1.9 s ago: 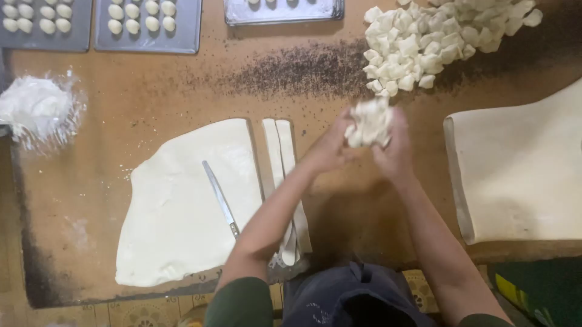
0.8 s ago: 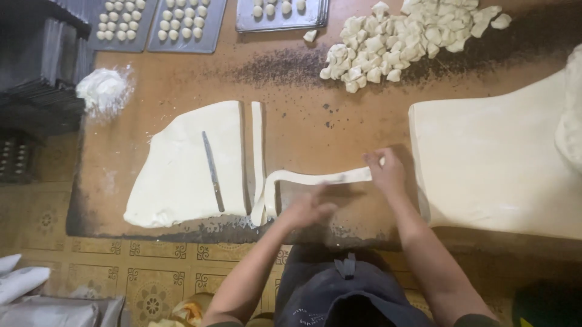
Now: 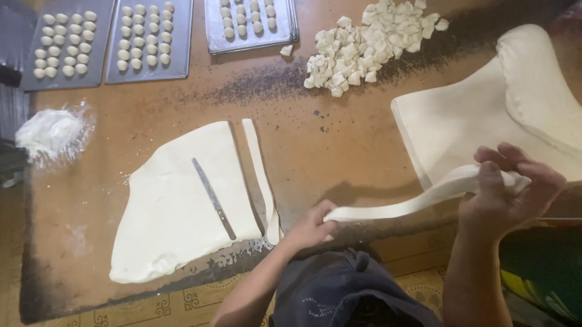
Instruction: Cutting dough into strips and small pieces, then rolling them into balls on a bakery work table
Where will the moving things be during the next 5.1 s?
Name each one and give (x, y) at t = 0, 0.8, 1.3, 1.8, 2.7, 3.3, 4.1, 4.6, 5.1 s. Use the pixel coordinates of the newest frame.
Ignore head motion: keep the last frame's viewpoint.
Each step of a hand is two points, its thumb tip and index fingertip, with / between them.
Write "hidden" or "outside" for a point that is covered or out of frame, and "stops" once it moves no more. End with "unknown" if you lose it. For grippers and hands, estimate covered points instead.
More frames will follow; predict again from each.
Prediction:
long dough strip: (414, 205) (323, 200) (322, 196) (293, 187) (309, 198) (295, 194) (304, 197) (292, 190) (287, 187)
left hand: (335, 224)/(339, 218) (351, 178)/(342, 162) (358, 188)/(354, 187) (344, 174)/(353, 148) (352, 192)/(347, 195) (338, 187)/(342, 179) (348, 193)/(352, 188) (331, 176)/(335, 168) (327, 179)/(329, 147)
right hand: (492, 165)/(521, 171) (350, 173)/(343, 158) (353, 176)/(361, 173) (340, 173)/(341, 167) (346, 170)/(358, 176) (336, 173)/(343, 169) (339, 166)/(348, 168) (322, 175)/(328, 162) (321, 178)/(318, 168)

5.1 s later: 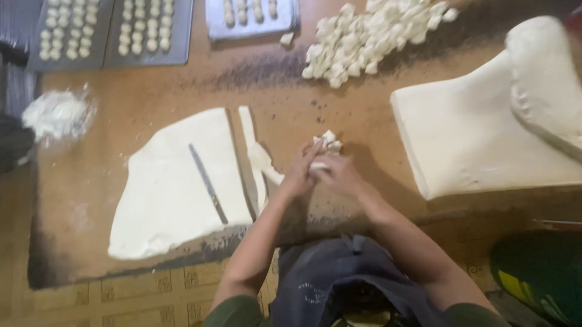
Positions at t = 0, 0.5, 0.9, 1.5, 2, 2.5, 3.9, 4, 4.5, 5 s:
long dough strip: (276, 177) (281, 171) (284, 175) (277, 172) (283, 173) (275, 167) (300, 170) (318, 168) (297, 168) (297, 149)
left hand: (319, 172)/(323, 140) (309, 175)/(317, 149) (325, 172)/(323, 173) (321, 177)/(332, 172) (325, 170)/(329, 156) (311, 173)/(316, 147) (321, 186)/(340, 180) (328, 170)/(330, 163) (313, 175)/(315, 175) (299, 150)/(302, 141)
right hand: (313, 170)/(311, 161) (321, 167)/(327, 148) (322, 151)/(331, 152) (324, 151)/(338, 136) (317, 167)/(317, 159) (319, 168)/(327, 141) (329, 151)/(343, 153) (329, 162)/(343, 142) (307, 152)/(314, 152) (293, 149)/(291, 142)

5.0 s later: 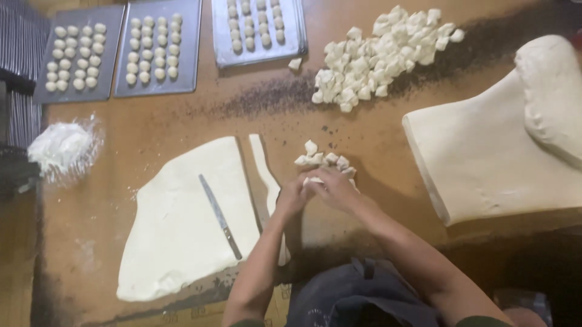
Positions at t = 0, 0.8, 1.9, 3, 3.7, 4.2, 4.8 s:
long dough strip: (312, 182) (328, 189) (335, 194) (351, 211) hidden hidden hidden
long dough strip: (273, 193) (273, 193) (273, 193) (273, 193) (273, 193) (273, 193) (284, 218)
handful of dough pieces: (325, 161) (325, 161) (325, 161) (325, 161) (357, 63) hidden hidden
left hand: (315, 182)/(317, 172) (324, 193)/(321, 189) (326, 210)/(329, 177) (354, 217)/(359, 212) (346, 89)/(336, 66) (300, 220)/(302, 214) (280, 226)/(247, 201)
right hand: (309, 182)/(306, 175) (329, 192)/(326, 187) (327, 206)/(328, 180) (341, 182)/(351, 172) (348, 93)/(381, 55) (289, 182)/(291, 179) (272, 225)/(279, 220)

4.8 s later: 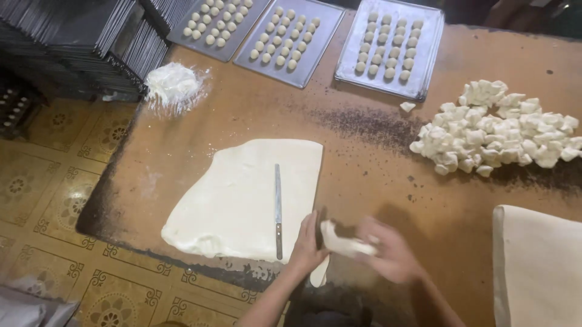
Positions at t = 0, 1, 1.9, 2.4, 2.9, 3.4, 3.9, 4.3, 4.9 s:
long dough strip: (337, 243) (397, 241) (387, 257) (390, 254) (376, 243) (370, 226) (380, 241) (369, 212) (375, 213)
left hand: (335, 250)/(314, 211) (446, 274)/(451, 242) (406, 243)/(441, 219) (408, 251)/(420, 233) (436, 300)/(435, 300) (408, 258)/(411, 253) (415, 230)/(430, 212) (403, 243)/(414, 220) (418, 254)/(427, 236)
right hand: (351, 252)/(358, 249) (456, 285)/(451, 254) (410, 242)/(409, 232) (419, 244)/(428, 228) (425, 255)/(435, 256) (414, 237)/(421, 246) (405, 226)/(411, 220) (405, 240)/(422, 219) (410, 244)/(429, 220)

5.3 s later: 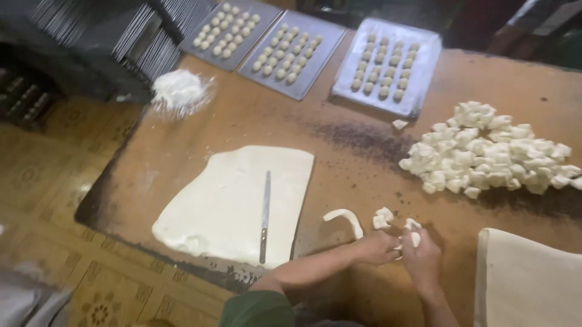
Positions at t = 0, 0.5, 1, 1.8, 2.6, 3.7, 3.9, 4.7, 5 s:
long dough strip: (356, 227) (372, 248) (354, 248) (384, 246) (391, 273) (394, 263) (387, 295) hidden hidden
handful of dough pieces: (394, 221) (394, 221) (394, 221) (394, 221) (394, 221) (394, 221) (394, 221) (397, 233) (401, 223)
left hand: (400, 253)/(396, 253) (386, 240)/(395, 238) (379, 273)/(411, 246) (387, 248)/(398, 244) (386, 279)/(383, 278) (388, 270)/(394, 265) (388, 302)/(388, 306) (388, 244)/(385, 225) (401, 234)/(409, 209)
right hand: (408, 231)/(410, 231) (388, 240)/(386, 235) (373, 265)/(379, 252) (380, 248)/(388, 240) (404, 257)/(412, 264) (391, 262)/(395, 260) (394, 261)/(403, 271) (395, 264)/(424, 239) (396, 237)/(408, 212)

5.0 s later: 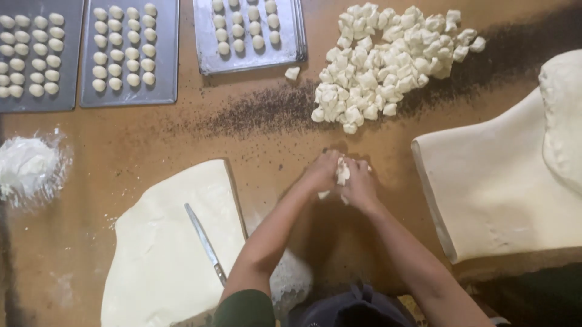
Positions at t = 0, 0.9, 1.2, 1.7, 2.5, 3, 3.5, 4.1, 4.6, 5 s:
table knife with wooden handle: (207, 246) (207, 246) (207, 246) (207, 244) (198, 235) (211, 246) (215, 236) (234, 286) (220, 215) (215, 217)
left hand: (344, 192)/(342, 160) (272, 299)/(257, 295) (251, 312)/(244, 305) (171, 323)/(166, 315) (154, 324)/(146, 320) outside/(136, 321) (141, 326)/(134, 320) (141, 326)/(132, 320) (144, 326)/(136, 320) (138, 325)/(130, 320)
right hand: (343, 189)/(344, 159) (322, 252)/(317, 238) (287, 277)/(285, 267) (212, 283)/(221, 252) (205, 266)/(196, 243) (217, 290)/(214, 255) (218, 272)/(218, 245) outside/(234, 297) (222, 245)/(220, 220) (219, 248)/(216, 219)

